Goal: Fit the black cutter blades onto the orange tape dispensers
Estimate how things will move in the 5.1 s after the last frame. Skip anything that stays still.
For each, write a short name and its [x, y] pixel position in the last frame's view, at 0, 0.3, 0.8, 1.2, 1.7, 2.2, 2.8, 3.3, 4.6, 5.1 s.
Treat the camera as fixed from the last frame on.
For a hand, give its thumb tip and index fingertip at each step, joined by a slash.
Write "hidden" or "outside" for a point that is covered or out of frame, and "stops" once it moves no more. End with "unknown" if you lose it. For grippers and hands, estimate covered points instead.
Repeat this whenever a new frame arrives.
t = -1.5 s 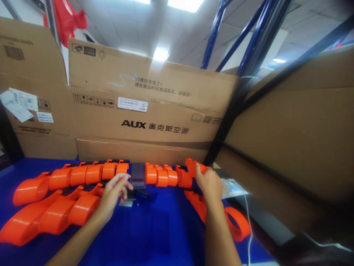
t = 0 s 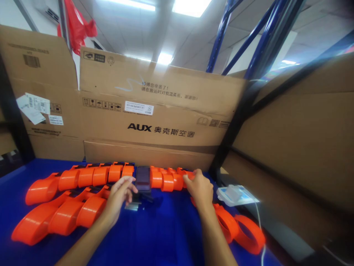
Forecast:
orange tape dispenser: [188, 177] [190, 169] [171, 171] [140, 204] [139, 217] [140, 222] [140, 223] [144, 219] [141, 221] [141, 222]
black cutter blade: hidden [187, 158] [159, 150] [133, 174] [143, 178] [144, 182] [143, 181] [143, 179] [139, 177] [139, 178]
left hand: [132, 178]/[134, 178] [132, 178]/[135, 179] [136, 181]/[137, 173] [134, 179]/[136, 176] [141, 184]/[141, 176] [143, 188]/[143, 180] [142, 188]/[143, 179] [139, 184]/[141, 187] [137, 184]/[139, 184] [138, 185]/[139, 183]
right hand: [187, 175]/[194, 174] [190, 169]/[197, 170] [180, 176]/[186, 178] [150, 204]/[156, 204] [149, 191]/[151, 196] [151, 197]/[153, 200] [150, 195]/[153, 199] [150, 193]/[151, 189] [171, 211]/[174, 215] [157, 222]/[164, 213]

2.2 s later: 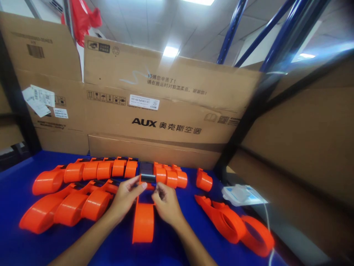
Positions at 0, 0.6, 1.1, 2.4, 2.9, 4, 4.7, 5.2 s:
orange tape dispenser: [144, 218] [144, 219] [147, 215] [144, 218] [144, 218] [143, 228] [138, 229] [142, 228]
black cutter blade: [148, 178] [147, 177] [147, 175] [143, 173] [143, 174] [144, 183] stops
left hand: [147, 184]/[147, 176] [146, 184]/[146, 175] [143, 180]/[144, 183] [141, 180]/[142, 179] [142, 181]/[143, 179] [149, 185]/[150, 186] [145, 182]/[148, 184] [149, 185]/[150, 184]
right hand: [155, 193]/[157, 196] [154, 191]/[156, 195] [154, 189]/[155, 186] [175, 208]/[178, 212] [161, 218]/[167, 209] [154, 194]/[152, 180] [151, 195]/[148, 183] [155, 199]/[149, 183]

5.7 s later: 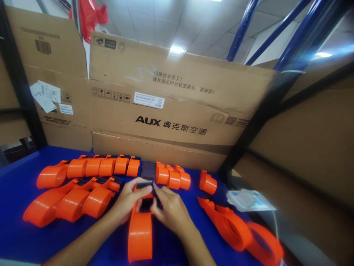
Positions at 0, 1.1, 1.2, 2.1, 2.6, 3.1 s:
left hand: [152, 186]/[151, 185] [145, 179]/[145, 179] [145, 179]/[146, 179] [147, 180]/[147, 180] stops
right hand: [157, 199]/[151, 183] [169, 189]/[170, 198] [167, 190]/[168, 199] unknown

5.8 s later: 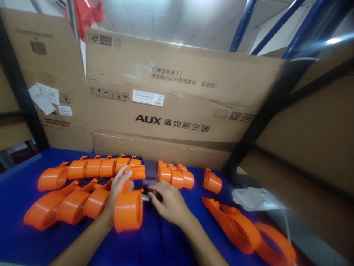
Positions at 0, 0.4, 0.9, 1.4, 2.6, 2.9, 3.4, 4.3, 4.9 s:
orange tape dispenser: [128, 205] [145, 192] [204, 164] [202, 182] [201, 185] stops
orange tape dispenser: [237, 228] [237, 228] [237, 228] [237, 228] [216, 231] [174, 232] [145, 223] [138, 236] [141, 235]
black cutter blade: hidden hidden hidden hidden hidden [170, 178] [147, 169] [149, 177] [148, 177]
left hand: [131, 170]/[131, 168] [134, 170]/[129, 165] [139, 173]/[140, 170] [143, 175]/[144, 174] [150, 184]/[151, 186] [153, 189]/[155, 184] [144, 179]/[147, 178] [148, 182]/[149, 177] [148, 182]/[147, 176]
right hand: [152, 192]/[147, 189] [150, 215]/[153, 182] [202, 167]/[210, 157] [198, 176]/[204, 173] [210, 202]/[219, 206] [181, 197]/[186, 198] [159, 175]/[160, 183] [156, 191]/[157, 198] [157, 190]/[158, 199]

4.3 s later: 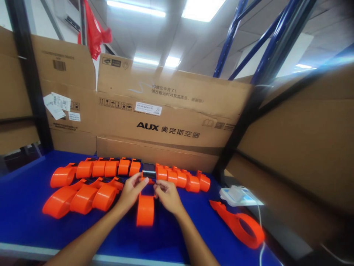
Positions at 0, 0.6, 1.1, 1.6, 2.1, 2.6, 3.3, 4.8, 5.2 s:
orange tape dispenser: [145, 208] [147, 207] [140, 198] [134, 196] [128, 194] [131, 193] [144, 202] [144, 204] [147, 203]
black cutter blade: [149, 174] [148, 175] [143, 171] [139, 167] [134, 163] [136, 163] [149, 174] [146, 177] [147, 178]
right hand: [155, 186]/[156, 192] [155, 186]/[156, 194] [156, 186]/[154, 185] [158, 188]/[155, 187] [143, 199]/[138, 194] [140, 206]/[133, 204] [155, 184]/[155, 172] [157, 188]/[152, 174] [158, 188]/[153, 175]

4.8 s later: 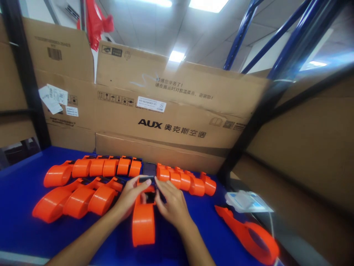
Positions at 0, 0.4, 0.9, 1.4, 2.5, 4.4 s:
orange tape dispenser: [144, 220] [149, 221] [146, 228] [144, 225] [139, 219] hidden
black cutter blade: [147, 179] [147, 180] [148, 184] [147, 183] [143, 179] [156, 192]
left hand: [150, 180]/[151, 179] [154, 184]/[153, 181] [155, 189]/[150, 186] [153, 187]/[150, 183] [146, 178]/[146, 178] unknown
right hand: [159, 191]/[153, 176] [160, 192]/[154, 177] [164, 189]/[156, 182] [160, 190]/[154, 181] [171, 191]/[174, 199] [154, 192]/[152, 189]

